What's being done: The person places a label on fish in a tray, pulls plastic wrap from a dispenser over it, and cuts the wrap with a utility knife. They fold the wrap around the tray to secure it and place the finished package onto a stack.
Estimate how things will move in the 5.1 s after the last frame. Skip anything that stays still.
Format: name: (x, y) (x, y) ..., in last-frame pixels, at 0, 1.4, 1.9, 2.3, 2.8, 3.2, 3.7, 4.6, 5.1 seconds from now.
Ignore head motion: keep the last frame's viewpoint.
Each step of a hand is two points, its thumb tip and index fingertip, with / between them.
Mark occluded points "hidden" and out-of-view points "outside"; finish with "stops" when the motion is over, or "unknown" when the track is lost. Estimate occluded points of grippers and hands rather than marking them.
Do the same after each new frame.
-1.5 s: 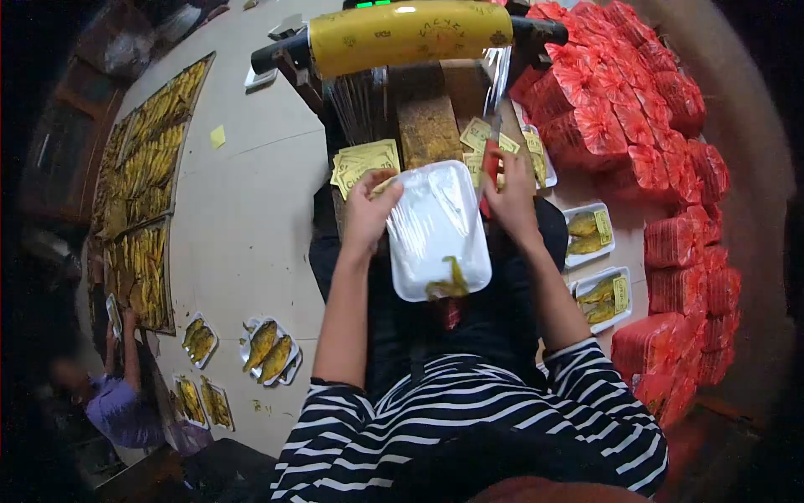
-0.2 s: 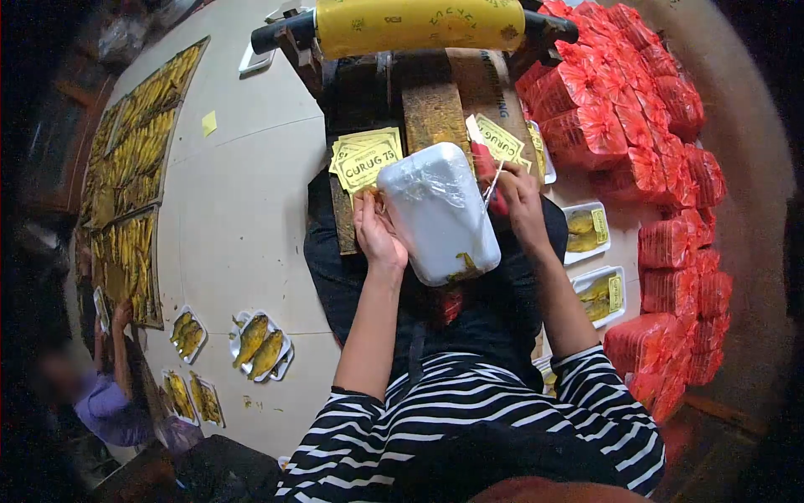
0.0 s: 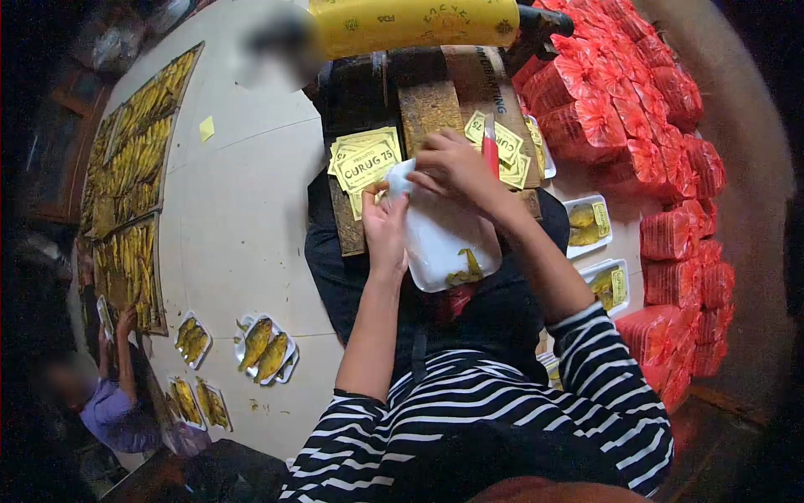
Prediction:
white foam tray of fish: (446, 229) (570, 369) (579, 364) stops
white foam tray of fish: (265, 348) (265, 348) (265, 348) (265, 348) (243, 293) (418, 197) (443, 196) stops
yellow paper label: hidden hidden hidden hidden hidden (497, 118) (534, 101) (450, 233) (450, 233)
left hand: (395, 192)/(388, 181) (534, 343)/(542, 322) (304, 316)/(300, 312) (290, 349)/(292, 344) (280, 326)/(273, 322) (389, 261)/(392, 248) (444, 281)/(400, 217) (349, 68)/(343, 62) (328, 28)/(334, 25)
right hand: (420, 181)/(417, 168) (591, 382)/(599, 382) (521, 150)/(520, 134) (513, 127)/(517, 127) (523, 126)/(522, 122) (514, 134)/(529, 126) (544, 124)/(538, 112) (494, 135)/(498, 110) (484, 45)/(489, 44)

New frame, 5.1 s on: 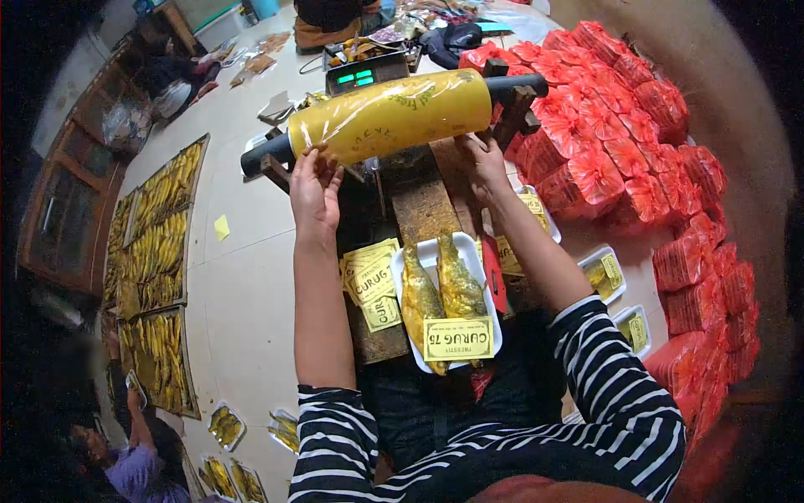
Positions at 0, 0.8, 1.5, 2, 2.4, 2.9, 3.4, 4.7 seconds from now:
white foam tray of fish: (446, 302) (446, 302) (446, 302) (440, 314) (456, 331) (461, 352) (445, 351) (449, 327)
red utility knife: (492, 268) (492, 268) (492, 268) (492, 268) (492, 268) (492, 268) (492, 268) (406, 273)
yellow paper label: (457, 338) (457, 338) (457, 338) (455, 348) (473, 362) (474, 383) (462, 388) hidden
yellow roll of plastic wrap: (391, 116) (388, 121) (397, 142) hidden hidden hidden hidden (392, 124)
left hand: (314, 153)/(320, 149) (332, 170)/(341, 171) (418, 402)/(423, 405) (423, 369)/(431, 373) (430, 390)/(431, 386) (450, 387)/(459, 372) (446, 374)/(407, 334) (385, 302)/(393, 297)
right hand: (467, 137)/(472, 132) (456, 146)/(458, 135) (549, 329)/(547, 351) (527, 339)/(507, 332) (508, 359)/(487, 356) (487, 384)/(478, 378) (483, 321)/(471, 292) (435, 283)/(412, 273)

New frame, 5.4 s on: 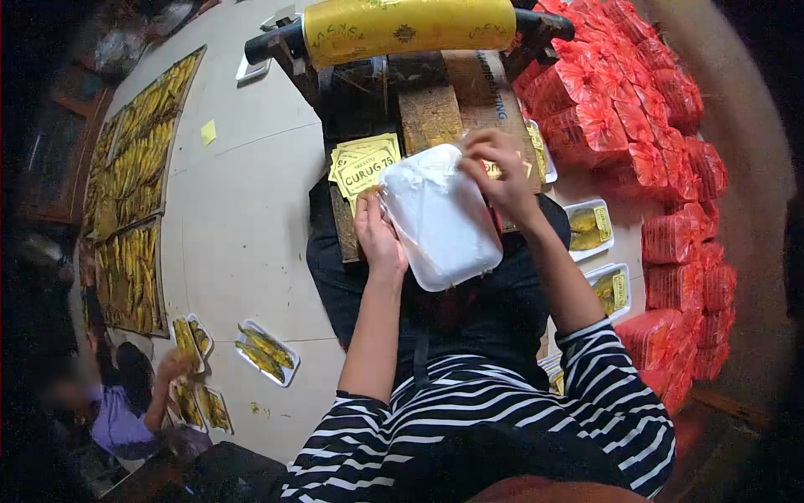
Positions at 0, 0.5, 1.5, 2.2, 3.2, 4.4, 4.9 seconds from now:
white foam tray of fish: (440, 218) (551, 235) (581, 383) (587, 377) (593, 376) (559, 370) (559, 370)
white foam tray of fish: (266, 352) (266, 352) hidden hidden hidden (264, 344) (393, 205)
yellow paper label: hidden hidden hidden hidden hidden (516, 165) (482, 187)
left hand: (380, 193)/(381, 189) (540, 255)/(516, 188) (667, 432)/(673, 417) (562, 381)/(562, 369) (563, 379)/(566, 362) (273, 376)/(272, 373) (361, 271)/(359, 260)
right hand: (459, 173)/(461, 164) (529, 225)/(528, 186) (603, 388)/(600, 382) (602, 387)/(595, 385) (587, 373)/(604, 363) (515, 138)/(514, 136) (509, 165)/(502, 160)

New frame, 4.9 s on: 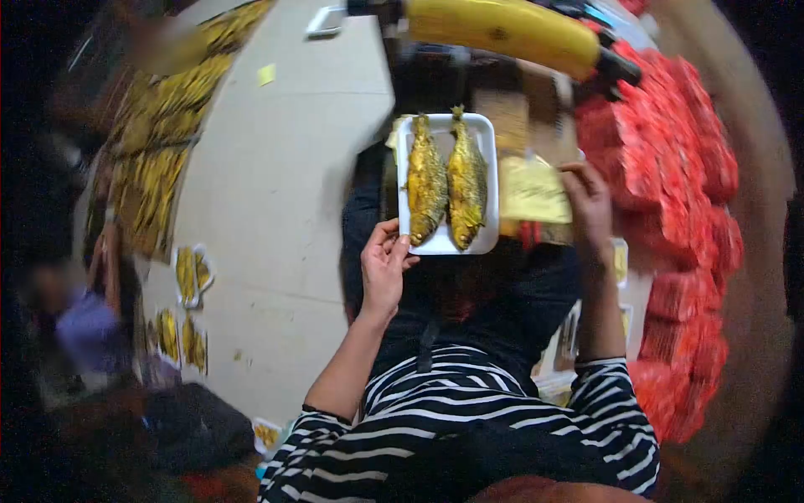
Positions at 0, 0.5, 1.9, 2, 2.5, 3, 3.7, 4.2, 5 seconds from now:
white foam tray of fish: (447, 184) (491, 198) (491, 198) (491, 198) (491, 236) (477, 255) (518, 171) (485, 219) (487, 216)
red utility knife: (529, 231) (529, 231) (529, 231) (529, 231) (529, 231) (529, 231) (529, 231) (537, 187) (522, 157)
yellow paper label: (534, 190) (490, 228) (492, 227) (492, 227) (496, 274) (481, 289) hidden hidden hidden
left hand: (403, 236)/(403, 225) (406, 130)/(406, 121) (421, 271)/(421, 277) (425, 265)/(426, 276) (458, 284)/(458, 285) (446, 281)/(447, 270) (496, 175)/(487, 153) (461, 164)/(463, 159) (438, 173)/(443, 176)
right hand: (565, 176)/(558, 170) (530, 215)/(537, 202) (566, 271)/(548, 291) (554, 271)/(535, 285) (520, 281)/(503, 268) (507, 297)/(489, 287) (558, 210)/(553, 168) (547, 205)/(550, 196) (551, 177)/(527, 153)

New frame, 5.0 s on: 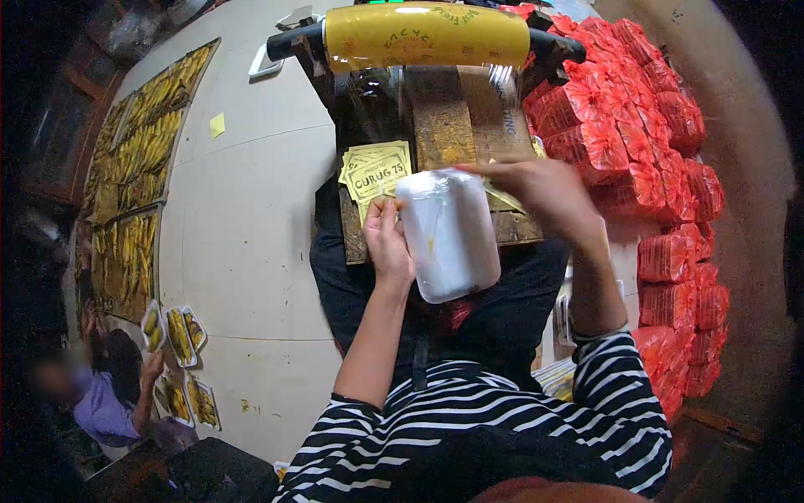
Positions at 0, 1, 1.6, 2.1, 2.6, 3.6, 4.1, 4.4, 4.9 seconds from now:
white foam tray of fish: (448, 234) (447, 236) (583, 199) (539, 160) hidden hidden hidden hidden (546, 164)
white foam tray of fish: hidden (181, 336) (181, 336) (181, 336) (181, 336) (226, 345) (252, 351) (243, 347) (420, 222)
white foam tray of fish: (181, 337) (181, 337) (181, 337) (181, 337) (181, 337) (232, 360) (249, 350) stops
white foam tray of small fish: (196, 332) hidden hidden hidden hidden (224, 323) (271, 350) stops
red utility knife: (471, 169) (521, 160) stops
yellow paper label: hidden hidden (586, 224) (541, 176) hidden hidden hidden hidden (548, 178)
yellow paper label: hidden hidden hidden hidden hidden (521, 187) (503, 183) (509, 165) (511, 126)
left hand: (390, 203)/(395, 205) (434, 208)/(400, 172) (604, 286)/(620, 256) (383, 232)/(375, 218) (244, 323)/(230, 331) (276, 354)/(256, 355) (278, 353)/(280, 349) (271, 365)/(265, 367) (353, 195)/(366, 200)
right hand: (501, 186)/(472, 167) (437, 177)/(429, 168) (608, 207)/(601, 199) (559, 165)/(562, 154) (527, 179)/(529, 165) (511, 201)/(515, 193) (509, 202)/(517, 186) (513, 182)/(518, 171) (520, 140)/(520, 136)

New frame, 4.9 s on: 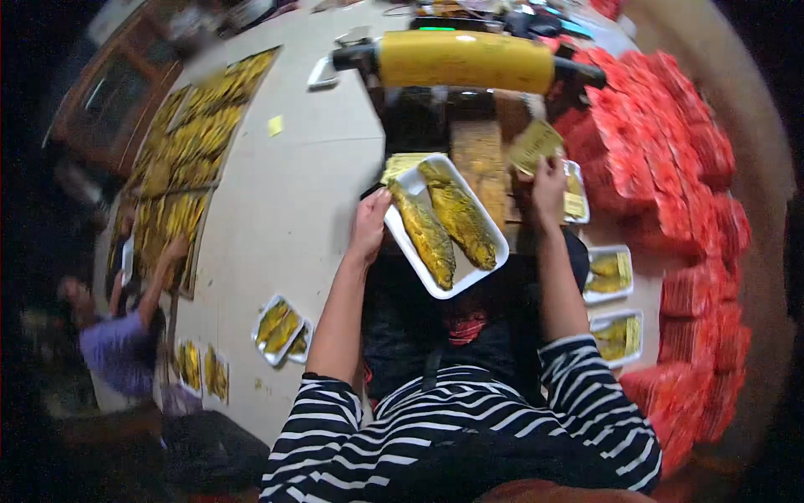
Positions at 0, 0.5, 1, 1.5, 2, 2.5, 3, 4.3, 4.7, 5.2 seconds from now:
white foam tray of fish: (443, 225) (470, 214) (471, 215) (467, 221) (467, 222) (467, 222) (467, 225) (467, 225) (464, 244) (484, 263)
yellow paper label: (535, 147) (528, 240) (479, 249) (478, 252) (479, 251) (474, 252) (474, 255) (474, 255) (472, 279) (491, 302)
yellow roll of plastic wrap: (466, 60) (466, 60) (466, 60) (466, 60) (466, 60) (466, 60) (466, 60) (474, 62) (476, 80) (476, 80)
left hand: (386, 193)/(397, 200) (434, 153)/(436, 157) (436, 219)/(433, 210) (436, 236)/(421, 214) (409, 162)/(400, 151) (458, 247)/(434, 205) (406, 120)/(397, 111) (409, 298)/(415, 301) (442, 292)/(442, 288) (410, 290)/(421, 292)
right hand: (540, 159)/(541, 155) (536, 212)/(525, 199) (519, 204)/(521, 194) (504, 213)/(508, 203) (514, 208)/(517, 198) (501, 208)/(507, 202) (537, 162)/(543, 156) (554, 276)/(537, 292) (535, 274)/(524, 262) (518, 301)/(497, 296)

